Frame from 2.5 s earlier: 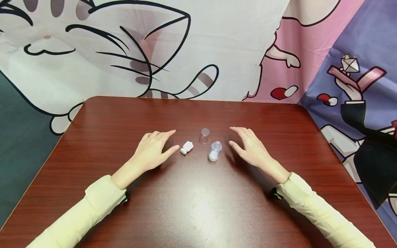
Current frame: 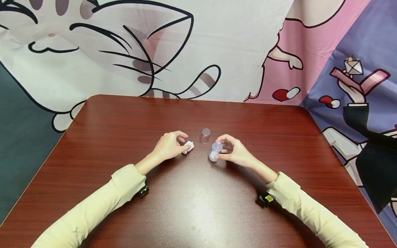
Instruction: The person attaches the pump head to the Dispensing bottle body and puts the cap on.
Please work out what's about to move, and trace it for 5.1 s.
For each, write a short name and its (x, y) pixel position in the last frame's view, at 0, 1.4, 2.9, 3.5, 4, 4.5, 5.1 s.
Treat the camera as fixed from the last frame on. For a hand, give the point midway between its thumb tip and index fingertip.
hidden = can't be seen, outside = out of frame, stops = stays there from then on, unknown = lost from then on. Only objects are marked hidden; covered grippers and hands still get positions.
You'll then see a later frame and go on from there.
left hand: (188, 142) (191, 146) (191, 145) (192, 144) (192, 143) (194, 144) (196, 144)

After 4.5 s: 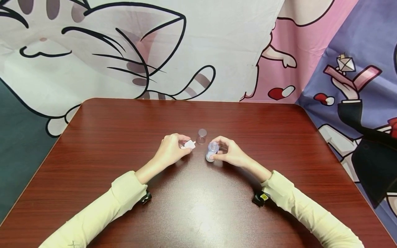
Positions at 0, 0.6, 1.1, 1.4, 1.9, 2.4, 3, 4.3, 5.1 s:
white pump head: (189, 145) (190, 144) (191, 144) (192, 143) (194, 142) (197, 142) (199, 142) (205, 143) (207, 143)
left hand: (190, 144) (192, 145) (193, 144) (194, 143) (196, 142) (199, 143) (201, 142) (207, 143) (209, 144)

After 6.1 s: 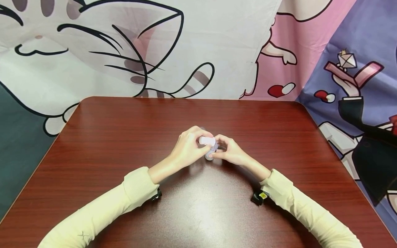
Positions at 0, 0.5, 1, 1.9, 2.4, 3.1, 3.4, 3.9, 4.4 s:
left hand: (210, 143) (212, 139) (211, 139) (214, 139) (216, 139) (217, 140) (217, 141) (217, 141) (219, 142)

